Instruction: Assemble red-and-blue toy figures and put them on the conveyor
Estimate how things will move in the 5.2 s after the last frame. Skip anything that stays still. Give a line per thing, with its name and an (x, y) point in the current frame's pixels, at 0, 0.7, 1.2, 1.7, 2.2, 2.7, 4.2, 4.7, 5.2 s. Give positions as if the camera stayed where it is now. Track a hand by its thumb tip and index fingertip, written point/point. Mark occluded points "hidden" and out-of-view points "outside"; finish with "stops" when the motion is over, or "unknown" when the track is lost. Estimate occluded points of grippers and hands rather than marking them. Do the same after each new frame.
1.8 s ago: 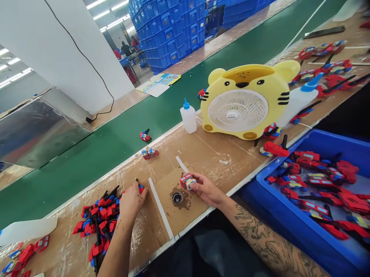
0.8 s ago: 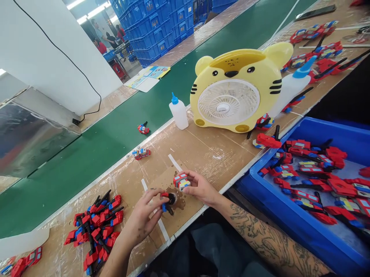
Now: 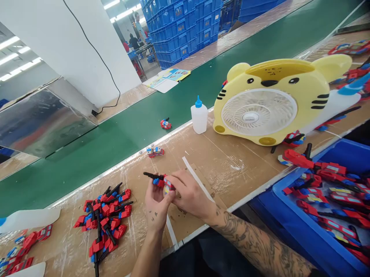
red toy robot torso: (169, 186) (131, 148) (137, 139) (138, 141) (139, 143) (175, 127) stops
red toy arm with black gun: (158, 182) (126, 142) (135, 133) (136, 135) (134, 139) (171, 124) stops
red toy robot torso: (159, 152) (159, 152) (158, 150) (177, 151) (199, 176) (195, 186) (213, 190) (212, 189) (192, 196)
red toy arm with black gun: hidden hidden hidden hidden hidden (118, 201) (210, 205) (213, 194) (187, 192)
left hand: (170, 189)/(157, 174) (134, 153)/(126, 144) (138, 148)/(133, 138) (142, 146)/(132, 137) (143, 141)/(130, 134) (125, 203)/(130, 197) (171, 213)/(189, 211) (173, 207)/(178, 196) (174, 202)/(173, 187)
right hand: (168, 191)/(163, 179) (159, 146)/(160, 140) (159, 154)/(157, 149) (174, 159)/(170, 149) (201, 167)/(191, 165) (197, 191)/(191, 177) (209, 199)/(201, 180) (204, 207)/(197, 179) (186, 210)/(180, 187)

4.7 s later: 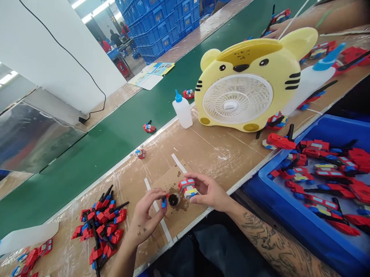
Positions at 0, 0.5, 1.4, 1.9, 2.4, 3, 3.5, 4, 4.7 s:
red toy robot torso: (188, 188) (170, 197) (116, 147) (125, 145) (165, 113) stops
red toy arm with black gun: (164, 202) (158, 194) (112, 144) (121, 141) (161, 111) stops
red toy robot torso: (140, 154) (140, 154) (140, 154) (140, 155) (167, 162) (173, 188) (184, 184) (188, 179) (179, 190)
red toy arm with black gun: hidden hidden hidden hidden (113, 213) (120, 218) (142, 208) (167, 205) (157, 198)
left hand: (163, 207)/(166, 196) (162, 202)/(161, 188) (125, 147)/(118, 144) (132, 145)/(123, 143) (121, 212)/(125, 205) (127, 218)/(129, 209) (140, 211)/(144, 202) (158, 214)/(176, 208) (162, 204)/(159, 192)
right hand: (190, 203)/(184, 176) (174, 208)/(166, 187) (146, 162)/(143, 148) (142, 157)/(138, 157) (165, 159)/(164, 157) (178, 202)/(167, 176) (184, 194)/(183, 176) (186, 186)/(188, 171) (179, 204)/(179, 181)

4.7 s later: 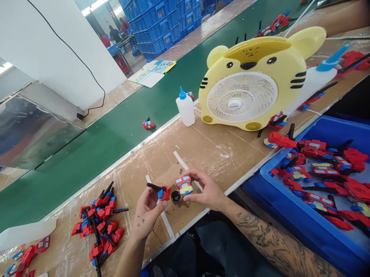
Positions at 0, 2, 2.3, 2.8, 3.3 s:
red toy robot torso: (184, 185) (135, 139) stops
red toy arm with black gun: (163, 193) (132, 135) stops
left hand: (166, 200)/(162, 188) (139, 137)/(125, 131) (146, 154)/(137, 148) (144, 171)/(147, 167) (143, 171)/(147, 166)
right hand: (183, 200)/(183, 177) (188, 175)/(190, 167) (190, 173)/(191, 167) (192, 174)/(190, 171) (192, 173)/(191, 173)

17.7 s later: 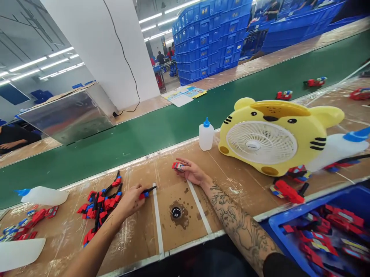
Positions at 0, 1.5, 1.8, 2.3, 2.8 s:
red toy robot torso: (179, 166) (183, 163) (178, 166) (176, 167) (171, 169)
red toy arm with black gun: (144, 194) (175, 214) (158, 188) (167, 172) (163, 170)
left hand: (143, 198)/(149, 193) (165, 220)/(181, 219) (159, 193)/(157, 183) (170, 175)/(166, 168) (172, 172)/(168, 167)
right hand: (182, 169)/(177, 160) (183, 166)/(181, 158) (181, 170)/(176, 161) (179, 173)/(174, 163) (171, 177)/(171, 166)

